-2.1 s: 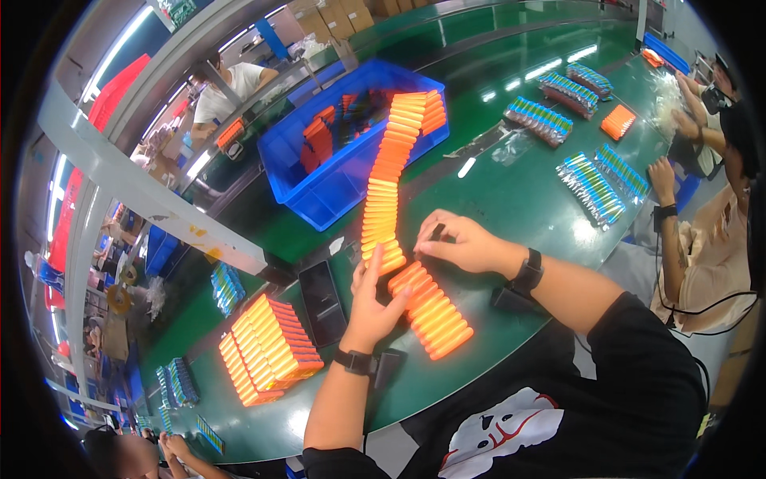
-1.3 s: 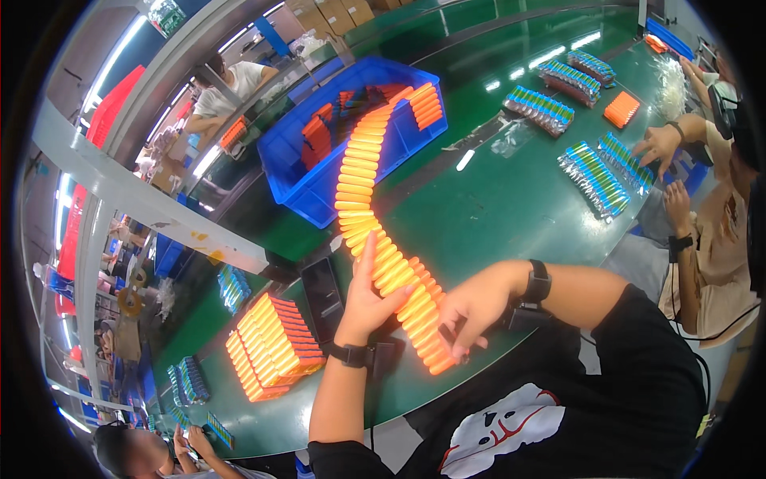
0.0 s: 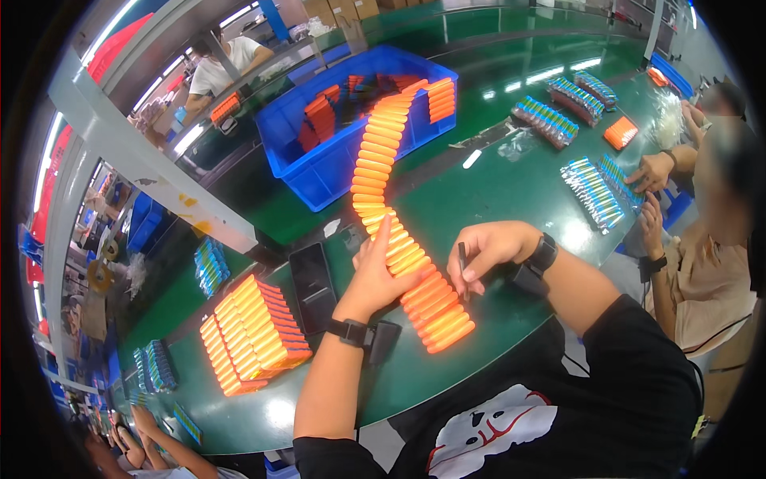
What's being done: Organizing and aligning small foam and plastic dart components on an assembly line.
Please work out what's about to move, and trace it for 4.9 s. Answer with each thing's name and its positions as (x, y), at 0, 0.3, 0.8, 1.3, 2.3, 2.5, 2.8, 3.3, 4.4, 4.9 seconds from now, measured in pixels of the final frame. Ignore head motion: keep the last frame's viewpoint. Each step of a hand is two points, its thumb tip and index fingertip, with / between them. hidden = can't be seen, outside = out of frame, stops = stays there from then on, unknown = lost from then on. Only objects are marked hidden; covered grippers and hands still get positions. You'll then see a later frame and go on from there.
long strip of orange foam darts: (375, 213) (370, 212) (371, 212) (371, 210) (413, 208) (398, 211) (387, 213) (385, 212) (412, 206) (368, 211)
small black cutting blade: (463, 268) (474, 281) (459, 266) (415, 255) (459, 330) (455, 320) (454, 306) (417, 252) (470, 357) (455, 313)
left hand: (419, 275)/(386, 217) (423, 276)/(384, 217) (421, 277)/(384, 216) (418, 280)/(384, 214) (434, 288)/(421, 223) (422, 290)/(405, 230) (413, 287)/(394, 235) (416, 283)/(392, 234) (415, 284)/(397, 214) (414, 274)/(375, 209)
right hand: (463, 280)/(458, 289) (475, 296)/(470, 307) (458, 288)/(453, 299) (414, 264)/(404, 259) (468, 350)/(466, 354) (465, 342)/(466, 347) (463, 328)/(468, 331) (412, 262)/(401, 257) (483, 373)/(479, 376) (465, 331)/(463, 340)

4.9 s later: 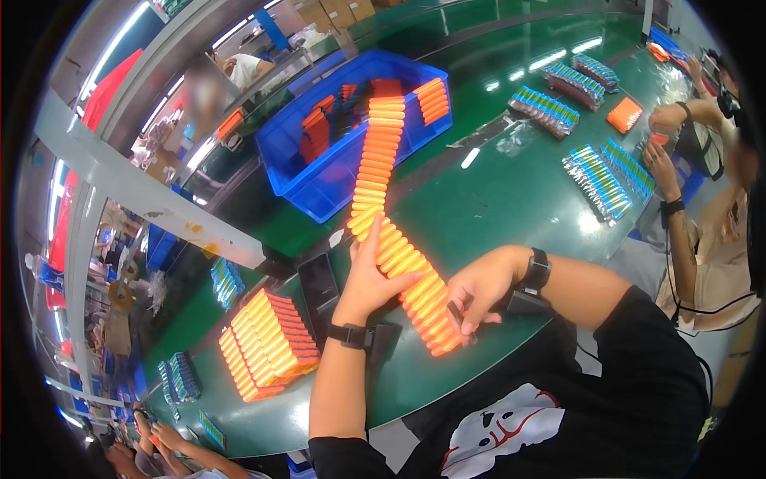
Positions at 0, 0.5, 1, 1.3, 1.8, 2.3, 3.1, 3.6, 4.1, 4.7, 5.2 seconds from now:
long strip of orange foam darts: (367, 220) (373, 214) (373, 209) (381, 175) (401, 215) (366, 216) (371, 216) (379, 181) (405, 218) (382, 216) (378, 218)
small black cutting blade: (457, 316) (432, 232) (433, 243) (438, 230) (465, 329) (458, 313) (421, 256) (438, 244) (457, 327) (464, 316) (475, 286)
left hand: (418, 278)/(377, 216) (423, 276)/(388, 213) (424, 280)/(390, 212) (377, 247)/(365, 206) (413, 279)/(405, 220) (415, 275)/(383, 222) (424, 277)/(385, 217) (411, 273)/(390, 226) (428, 286)/(415, 226) (415, 282)/(390, 233) (412, 275)/(383, 228)
right hand: (467, 334)/(466, 342) (425, 248)/(418, 250) (429, 253)/(419, 251) (430, 242)/(421, 236) (471, 346)/(474, 352) (464, 333)/(469, 338) (424, 262)/(409, 260) (429, 257)/(417, 253) (463, 346)/(469, 351) (473, 334)/(478, 339) (470, 309)/(478, 315)

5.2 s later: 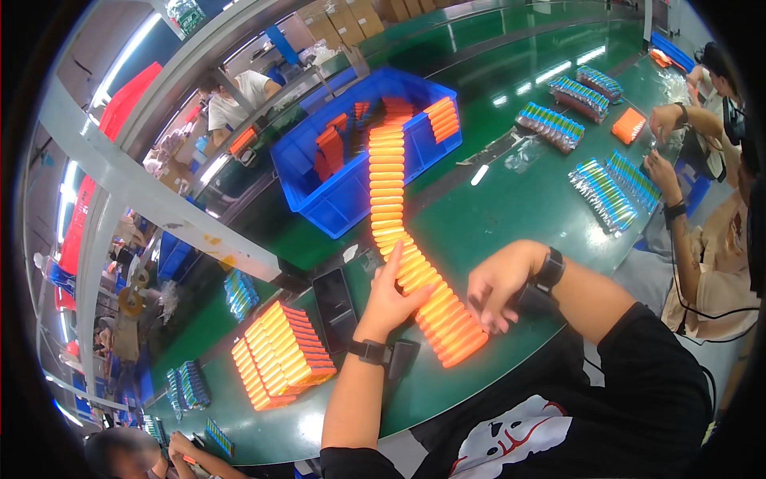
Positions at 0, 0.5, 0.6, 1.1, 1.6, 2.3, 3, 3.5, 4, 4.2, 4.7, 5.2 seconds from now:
long strip of orange foam darts: (390, 235) (388, 229) (389, 228) (383, 195) (419, 225) (392, 235) (390, 225) (392, 223) (390, 219) (390, 212) (381, 208) (370, 210)
small black cutting blade: (485, 299) (429, 275) (429, 273) (445, 242) (469, 330) (474, 321) (443, 260) (438, 271) (439, 282) (439, 278) (445, 269) (454, 258)
left hand: (424, 290)/(396, 244) (431, 291)/(400, 241) (432, 291)/(399, 240) (421, 287)/(392, 239) (435, 312)/(424, 244) (428, 297)/(399, 242) (434, 298)/(405, 240) (429, 297)/(403, 243) (418, 303)/(403, 245) (413, 292)/(399, 243) (392, 280)/(389, 249) (379, 278)/(374, 245)
right hand: (480, 322)/(488, 328) (429, 282)/(413, 279) (433, 281)/(417, 277) (439, 254)/(433, 255) (474, 350)/(474, 357) (482, 338)/(485, 342) (439, 271)/(429, 267) (434, 269)/(429, 278) (434, 288)/(429, 298) (434, 280)/(428, 292) (441, 267)/(433, 282) (446, 264)/(437, 274)

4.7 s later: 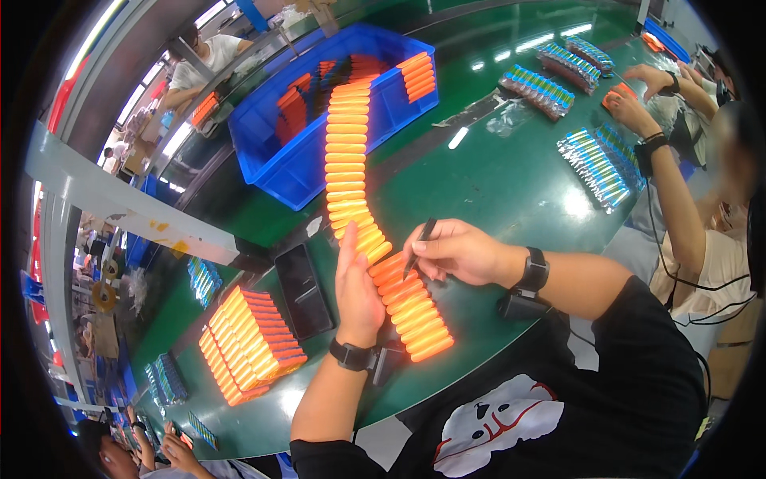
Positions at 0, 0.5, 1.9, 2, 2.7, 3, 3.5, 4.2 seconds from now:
long strip of orange foam darts: (346, 175) (333, 177) (353, 197) (353, 196) (353, 198) (349, 181) (348, 176) (387, 188)
small black cutting blade: (420, 244) (431, 232) (424, 226) (424, 228) (422, 243) (436, 224) (436, 219) (452, 256)
left hand: (360, 256)/(357, 221) (345, 256)/(339, 218) (406, 266)/(380, 210) (407, 266)/(378, 209) (415, 266)/(380, 206) (415, 266)/(379, 208) (415, 266)/(380, 210) (449, 309)/(424, 227)
right hand: (416, 242)/(407, 259) (422, 239)/(412, 251) (411, 246)/(408, 253) (410, 247)/(405, 252) (419, 250)/(407, 247) (426, 232)/(420, 228) (425, 226)/(425, 224) (451, 280)/(445, 287)

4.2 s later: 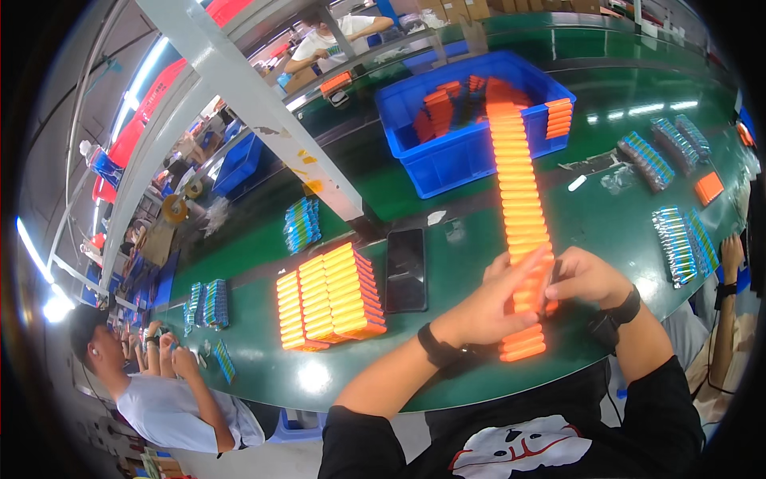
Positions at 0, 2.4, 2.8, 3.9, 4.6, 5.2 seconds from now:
long strip of orange foam darts: (521, 204) (491, 209) (484, 171) (490, 217) (483, 197) (512, 203)
small black cutting blade: (554, 278) (523, 256) (539, 239) (540, 331) (532, 249) (538, 268)
left hand: (538, 322)/(540, 246) (504, 293)/(500, 237) (501, 284)/(496, 231) (503, 291)/(499, 228) (509, 292)/(502, 225) (521, 296)/(517, 236)
right hand: (547, 298)/(539, 303) (516, 265)/(510, 259) (528, 248)/(524, 249) (542, 347)/(542, 352) (524, 260)/(517, 255) (530, 279)/(520, 284)

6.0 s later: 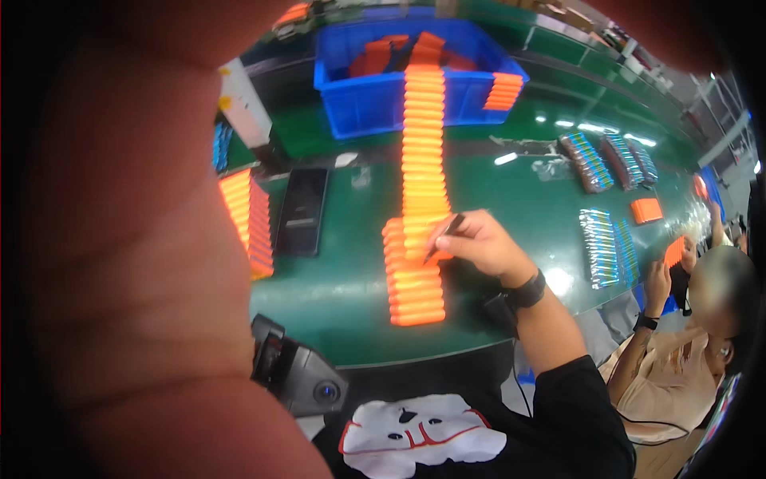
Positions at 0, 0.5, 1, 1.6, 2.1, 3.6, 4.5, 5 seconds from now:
long strip of orange foam darts: (425, 168) (417, 162) (417, 170) (424, 182) (409, 204) (412, 175) (403, 184) (401, 183)
small black cutting blade: (445, 236) (436, 245) (432, 241) (442, 243) (435, 271) (438, 295) (442, 305) (437, 301)
right hand: (435, 244)/(428, 248) (426, 252)/(419, 256) (426, 249)/(418, 251) (431, 254)/(423, 257) (432, 285)/(424, 289) (438, 308)/(428, 313) (443, 321)/(434, 328) (437, 318)/(431, 326)

